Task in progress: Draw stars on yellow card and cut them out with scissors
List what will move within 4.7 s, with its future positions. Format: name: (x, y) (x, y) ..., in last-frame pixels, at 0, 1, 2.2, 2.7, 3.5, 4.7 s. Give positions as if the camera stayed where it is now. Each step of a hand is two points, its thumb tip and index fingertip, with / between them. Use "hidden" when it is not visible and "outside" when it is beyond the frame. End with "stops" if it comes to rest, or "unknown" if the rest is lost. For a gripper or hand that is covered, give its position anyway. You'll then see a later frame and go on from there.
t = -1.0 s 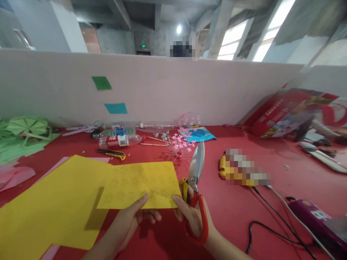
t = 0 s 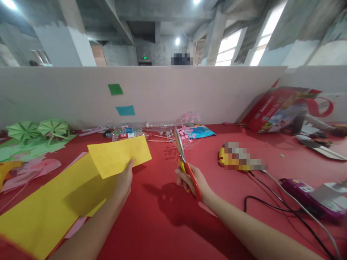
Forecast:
yellow card with drawn stars: (119, 155) (107, 173) (112, 179) (119, 175) (126, 177) (132, 177)
red and yellow handled scissors: (184, 163) (180, 186) (178, 186) (179, 185) (179, 182) (181, 178)
left hand: (136, 158)/(136, 160) (142, 164)/(150, 169) (147, 167)/(159, 176) (147, 168)/(157, 176) (155, 170)/(166, 183) (163, 174)/(170, 193)
right hand: (173, 168)/(180, 176) (170, 193)/(185, 199) (168, 188)/(179, 203) (168, 187)/(179, 200) (171, 182)/(178, 200) (174, 178)/(177, 195)

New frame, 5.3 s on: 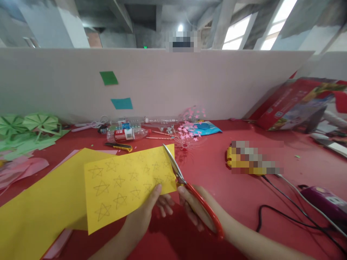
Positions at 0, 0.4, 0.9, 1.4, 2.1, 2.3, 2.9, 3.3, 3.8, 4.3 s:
yellow card with drawn stars: (129, 184) (137, 183) (114, 168) (108, 169) (108, 174) (108, 174) (109, 178) (112, 181) (113, 179) (119, 177)
red and yellow handled scissors: (185, 185) (188, 182) (187, 178) (181, 196) stops
left hand: (164, 181)/(171, 202) (167, 187)/(176, 210) (140, 167)/(147, 182) (136, 166)/(142, 178) (136, 168)/(145, 180) (135, 169)/(146, 180) (137, 170)/(151, 185) (140, 172)/(155, 186) (141, 172)/(157, 189) (145, 172)/(158, 192)
right hand: (174, 184)/(180, 204) (173, 193)/(183, 198) (176, 186)/(189, 200) (170, 206)/(189, 215) (171, 202)/(184, 216) (171, 202)/(183, 216) (173, 203)/(182, 222) (170, 202)/(179, 221) (171, 203)/(181, 220) (171, 199)/(181, 217)

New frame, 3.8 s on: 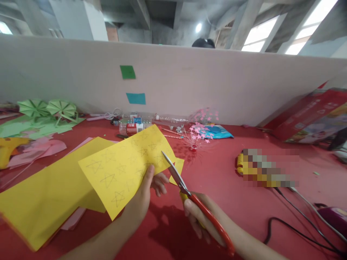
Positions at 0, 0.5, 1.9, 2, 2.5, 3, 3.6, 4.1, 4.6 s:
yellow card with drawn stars: (127, 168) (132, 167) (134, 172) (134, 170) (143, 170) (146, 173) (145, 175) (147, 174) (152, 171)
red and yellow handled scissors: (190, 195) (191, 194) (193, 191) (194, 191) (194, 188) (194, 189) (194, 189) (195, 188) (196, 184)
left hand: (154, 165)/(166, 184) (157, 166)/(167, 187) (161, 169)/(170, 191) (161, 168)/(168, 190) (166, 169)/(171, 191) (169, 172)/(173, 193) (172, 175)/(176, 197) (173, 176)/(176, 200) (175, 179)/(178, 203)
right hand: (180, 199)/(187, 217) (181, 195)/(188, 214) (184, 192)/(190, 212) (185, 192)/(190, 210) (182, 189)/(190, 207) (188, 190)/(194, 212) (188, 190)/(189, 208) (186, 188)/(188, 206) (182, 187)/(190, 201)

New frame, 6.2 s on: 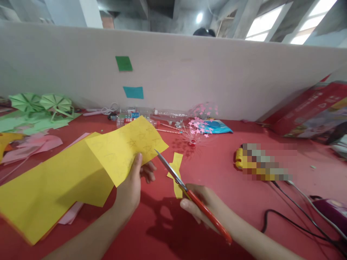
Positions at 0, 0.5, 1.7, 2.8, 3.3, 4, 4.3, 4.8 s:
yellow card with drawn stars: (127, 149) (122, 150) (130, 153) (140, 157) (144, 159) (144, 159) (144, 159) (148, 160)
red and yellow handled scissors: (187, 191) (188, 192) (188, 191) (190, 189) (190, 187) stops
left hand: (141, 153)/(149, 168) (143, 155)/(155, 166) (150, 157)/(161, 179) (158, 161)/(166, 186) (161, 165)/(168, 189) (160, 164)/(166, 189) (160, 166)/(163, 190) (162, 167)/(163, 193)
right hand: (177, 201)/(191, 208) (175, 197)/(189, 208) (175, 193)/(185, 208) (180, 190)/(186, 205) (184, 189)/(185, 206) (184, 188)/(187, 205) (182, 184)/(187, 201) (182, 189)/(188, 204)

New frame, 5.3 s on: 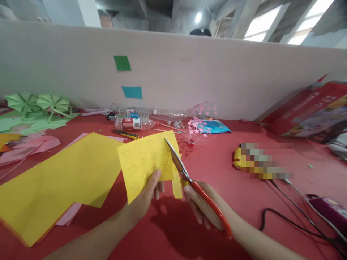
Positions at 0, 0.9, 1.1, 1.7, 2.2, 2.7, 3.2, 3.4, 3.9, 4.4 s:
yellow card with drawn stars: (148, 162) (154, 166) (154, 165) (170, 166) (167, 170) (132, 141) (135, 144) (128, 141) (141, 147) (141, 147)
red and yellow handled scissors: (191, 183) (192, 180) (191, 180) (202, 174) (197, 176) (189, 179) (187, 183) (188, 183) stops
left hand: (159, 168)/(160, 193) (167, 174)/(165, 200) (165, 172)/(165, 199) (152, 164)/(163, 165) (167, 178)/(168, 189) (143, 151)/(143, 155) (145, 153)/(146, 158) (141, 151)/(143, 158) (150, 157)/(151, 162) (149, 156)/(150, 163)
right hand: (181, 184)/(187, 201) (183, 179)/(185, 197) (180, 180)/(186, 199) (191, 187)/(203, 200) (186, 186)/(195, 193) (178, 190)/(195, 194) (176, 195)/(193, 197) (176, 194)/(194, 199) (177, 194)/(193, 201) (176, 191)/(190, 201)

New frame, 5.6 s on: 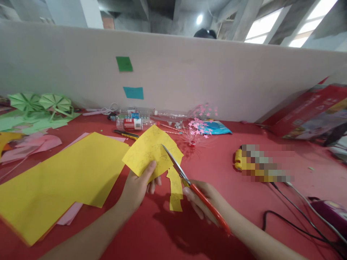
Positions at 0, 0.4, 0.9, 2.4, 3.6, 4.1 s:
yellow card with drawn stars: (152, 152) (154, 154) (152, 154) (159, 159) (162, 168) (161, 158)
red and yellow handled scissors: (190, 186) (190, 186) (191, 184) (191, 182) (193, 180) (197, 175)
left hand: (156, 160)/(157, 177) (159, 162)/(158, 177) (156, 162)/(156, 176) (162, 169)/(158, 176) (168, 173)/(166, 191) (166, 168)/(162, 190)
right hand: (177, 189)/(190, 202) (177, 191)/(188, 203) (178, 189)/(191, 201) (179, 186)/(192, 199) (179, 184)/(190, 195) (185, 181)/(197, 193)

